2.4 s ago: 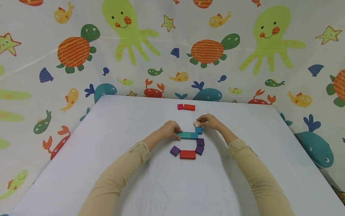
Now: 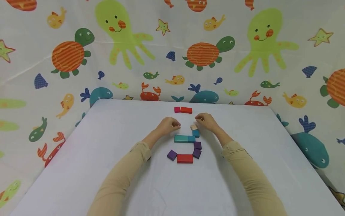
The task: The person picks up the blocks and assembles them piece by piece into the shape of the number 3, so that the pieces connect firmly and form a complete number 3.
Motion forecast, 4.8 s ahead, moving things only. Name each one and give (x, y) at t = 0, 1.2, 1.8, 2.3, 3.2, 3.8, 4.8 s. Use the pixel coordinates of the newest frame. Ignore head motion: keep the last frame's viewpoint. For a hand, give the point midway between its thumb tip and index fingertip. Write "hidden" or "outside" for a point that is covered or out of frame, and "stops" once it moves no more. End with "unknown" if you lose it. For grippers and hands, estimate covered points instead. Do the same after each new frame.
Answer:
small pink cube: (177, 110) (177, 110) (177, 110) (178, 110) (178, 114) (174, 118) (169, 123)
red rectangular block: (186, 110) (186, 110) (186, 110) (185, 110) (187, 114) (188, 117) (186, 118)
left hand: (178, 127) (175, 110) (176, 108) (177, 110) (176, 116) (174, 118) (169, 124)
right hand: (193, 119) (188, 112) (184, 110) (185, 111) (189, 116) (188, 120) (186, 121)

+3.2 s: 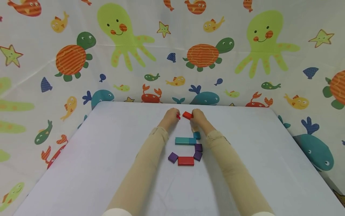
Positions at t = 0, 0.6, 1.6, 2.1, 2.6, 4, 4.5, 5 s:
small pink cube: (178, 116) (175, 119) (170, 125) (165, 125) (166, 127) (168, 127) (171, 127) (174, 126)
red rectangular block: (188, 115) (188, 118) (186, 120) (183, 121) (184, 123) stops
left hand: (177, 118) (174, 120) (169, 125) (165, 126) (166, 128) (168, 128) (170, 128) (173, 126)
right hand: (189, 117) (189, 121) (187, 122) (183, 123) (184, 124) stops

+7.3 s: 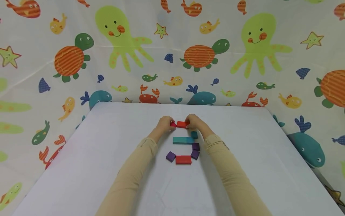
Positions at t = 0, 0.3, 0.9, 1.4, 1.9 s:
left hand: (172, 125) (172, 125) (172, 125) (172, 122) (167, 114)
right hand: (183, 125) (183, 125) (183, 125) (183, 123) (188, 115)

